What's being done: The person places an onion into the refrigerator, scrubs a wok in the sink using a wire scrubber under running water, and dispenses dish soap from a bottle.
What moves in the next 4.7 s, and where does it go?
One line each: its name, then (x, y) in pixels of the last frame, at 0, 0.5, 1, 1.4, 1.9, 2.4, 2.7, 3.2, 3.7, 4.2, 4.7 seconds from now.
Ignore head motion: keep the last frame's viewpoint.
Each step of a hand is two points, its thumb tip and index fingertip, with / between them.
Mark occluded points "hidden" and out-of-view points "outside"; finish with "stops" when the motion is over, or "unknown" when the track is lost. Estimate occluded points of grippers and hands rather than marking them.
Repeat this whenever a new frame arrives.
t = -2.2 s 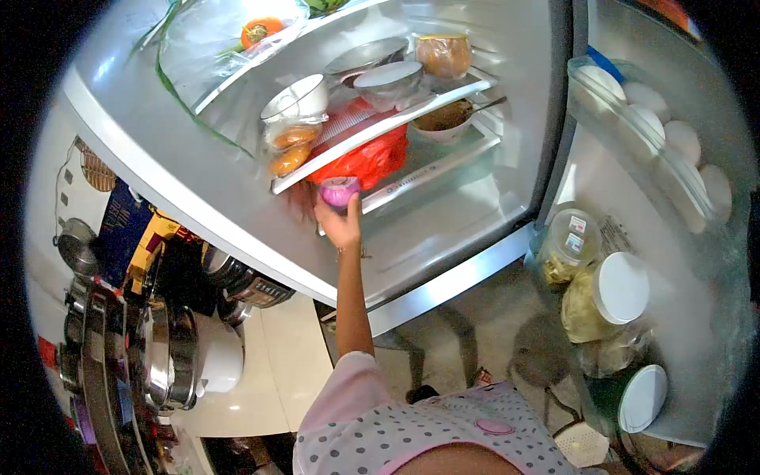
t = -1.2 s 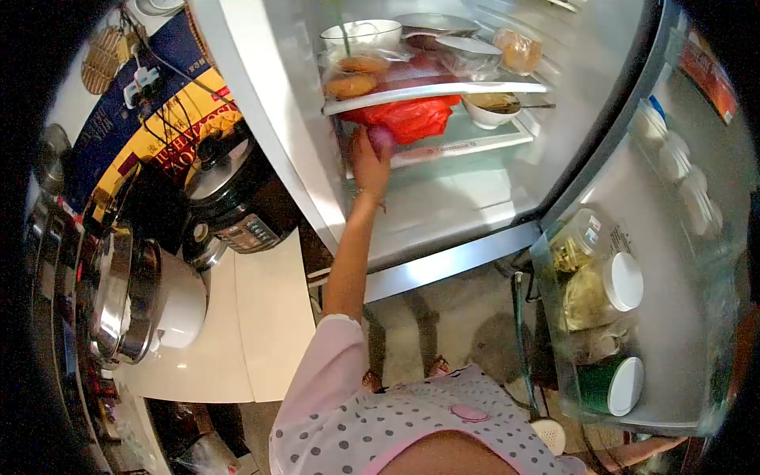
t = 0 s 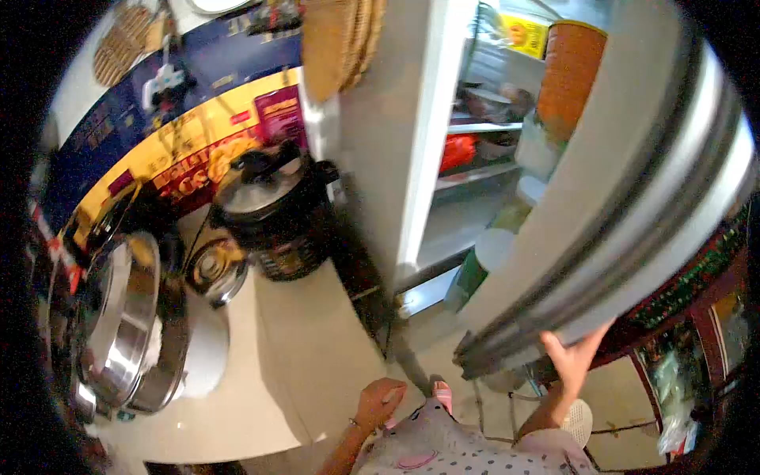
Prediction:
refrigerator door: (606, 208) (473, 186) hidden hidden hidden hidden hidden hidden hidden hidden hidden
left hand: (402, 391)/(401, 387) (346, 411)/(346, 408) (374, 456)/(369, 461) outside unknown
right hand: (547, 336)/(613, 301) (384, 207)/(414, 181) (283, 276)/(283, 250) outside unknown

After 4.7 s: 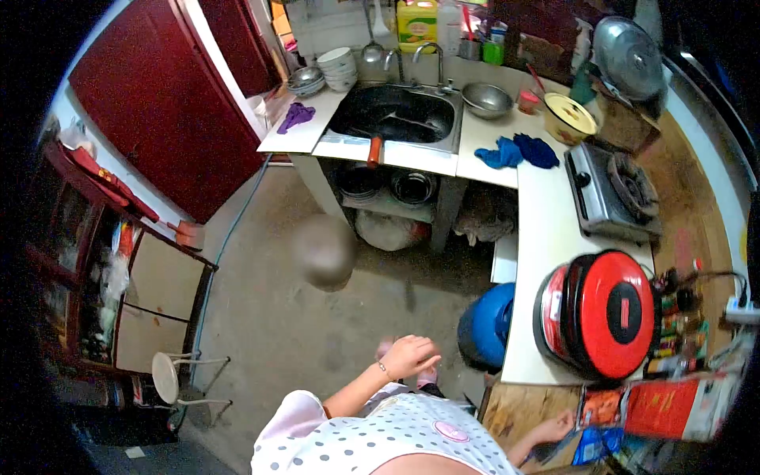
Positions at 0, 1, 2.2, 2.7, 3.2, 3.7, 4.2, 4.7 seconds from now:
left hand: (437, 358)/(434, 352) (309, 92)/(319, 85) (329, 120)/(329, 121) (327, 121)/(328, 121) (328, 121)/(329, 121) (326, 124)/(327, 125) (326, 122)/(326, 124) (333, 122)/(333, 122)
right hand: (571, 410)/(572, 410) (343, 123)/(342, 116) (381, 135)/(386, 136) (379, 132)/(383, 134) (379, 134)/(382, 132) (378, 135)/(378, 132) (382, 136)/(380, 135) (382, 125)/(381, 126)

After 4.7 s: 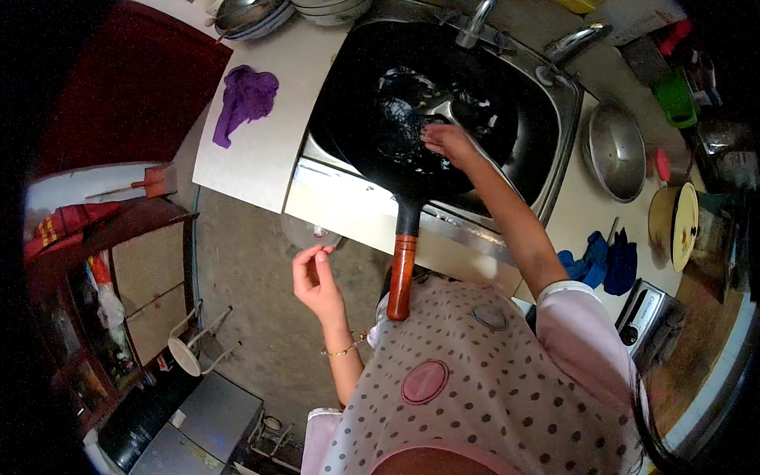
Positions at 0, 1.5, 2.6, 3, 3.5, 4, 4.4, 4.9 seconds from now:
metal spatula: (451, 119) (451, 119) (451, 119) (472, 135) (439, 165) (430, 162) stops
left hand: (320, 253)/(320, 248) (347, 225)/(344, 221) (362, 213)/(361, 209) (425, 205)/(425, 194) (449, 209)/(452, 207) (432, 212)/(442, 213) stops
right hand: (424, 141)/(420, 130) (457, 130)/(450, 135) (517, 222)/(519, 202) (508, 182)/(511, 166) (472, 178)/(477, 162) (495, 46)/(508, 39) (507, 52)/(508, 31) (512, 127)/(516, 121)

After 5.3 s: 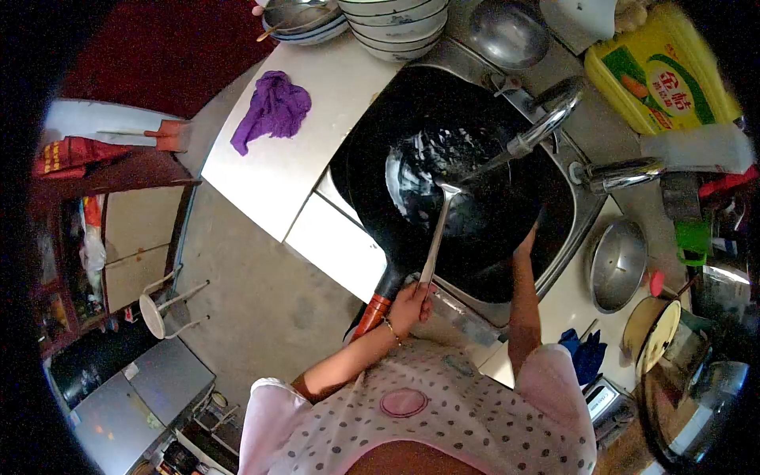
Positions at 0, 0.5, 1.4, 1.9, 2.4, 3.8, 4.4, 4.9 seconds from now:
metal spatula: (438, 230) (437, 229) (436, 228) (434, 227) (440, 236) (421, 231) (376, 199) (285, 191)
steel wire scrubber: hidden (443, 170) (439, 167) (477, 202) (506, 211) (450, 177) (496, 224) (501, 238)
left hand: (426, 285)/(436, 292) (427, 284)/(433, 290) (423, 282)/(425, 296) (415, 268)/(428, 280) (422, 293)/(420, 284) (418, 290)/(413, 281) (349, 288)/(340, 268) (292, 268)/(293, 258)
right hand: (516, 217)/(528, 202) (447, 175)/(459, 163) (441, 174)/(452, 163) (488, 189)/(486, 191) (507, 205)/(517, 195) (453, 185)/(461, 173) (495, 222)/(510, 211) (496, 239)/(512, 227)

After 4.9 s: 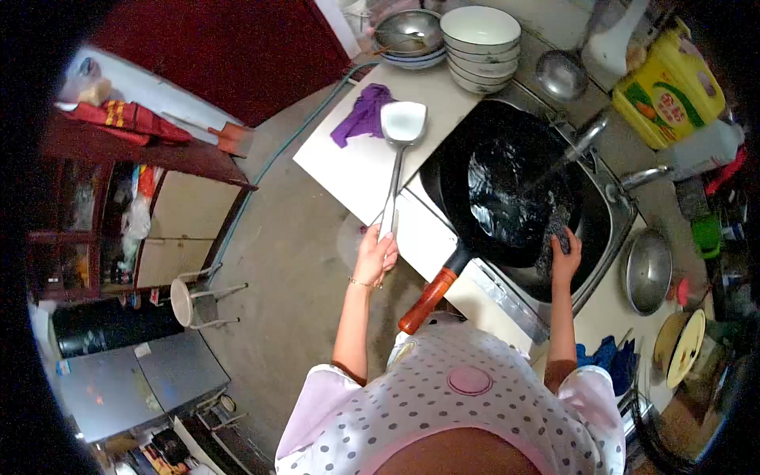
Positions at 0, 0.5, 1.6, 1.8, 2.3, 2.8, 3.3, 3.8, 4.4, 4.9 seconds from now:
black wok with wooden handle: (508, 190) (508, 190) (508, 190) (508, 190) (498, 180) (469, 202) (490, 201) (506, 199) (516, 211) (520, 202)
metal spatula: (395, 170) (401, 169) (416, 166) stops
steel wire scrubber: (556, 235) (546, 238) (566, 268) (569, 268) (572, 263) (544, 253) (553, 243) (539, 243) (551, 238) (538, 237)
left hand: (391, 233)/(392, 227) (386, 222)/(387, 219) (451, 299)/(457, 299) (464, 292)/(468, 296) (493, 302)/(482, 300) (411, 359)/(423, 346) (421, 346)/(431, 337) (427, 325)/(440, 315) (441, 328)/(451, 313) (448, 318)/(459, 312)
right hand: (553, 236)/(564, 227) (544, 239)/(557, 229) (566, 268)/(579, 262) (567, 269)/(580, 264) (568, 269)/(580, 261) (541, 260)/(556, 248) (551, 259)/(560, 244) (543, 252)/(545, 239) (550, 254)/(555, 238) (540, 251)/(542, 237)

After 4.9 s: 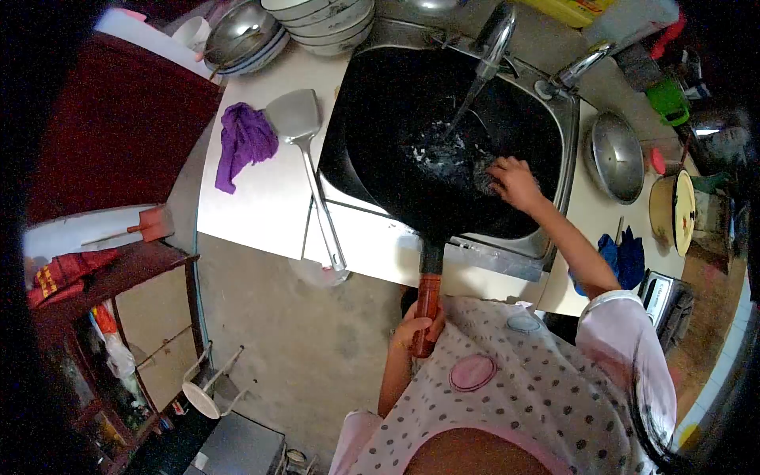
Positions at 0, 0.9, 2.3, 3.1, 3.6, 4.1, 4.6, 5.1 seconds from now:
black wok with wooden handle: (446, 142) (436, 140) (453, 145) (448, 147) (428, 141) (447, 135) (430, 149) (430, 149)
steel wire scrubber: (484, 175) (443, 124) (470, 200) (445, 144) (418, 188) (413, 181) (408, 198) (421, 148)
left hand: (430, 320)/(439, 304) (409, 306)/(420, 292) (419, 317)/(438, 300) (413, 316)/(432, 299) (429, 312)/(438, 300) (494, 341)/(478, 322) (461, 365)/(456, 337) (450, 352)/(455, 330)
right hand: (493, 188)/(489, 173) (456, 134)/(447, 125) (489, 199)/(474, 197) (464, 151)/(450, 145) (431, 200)/(422, 187) (414, 189)/(412, 172) (422, 210)/(415, 196) (428, 161)/(420, 153)

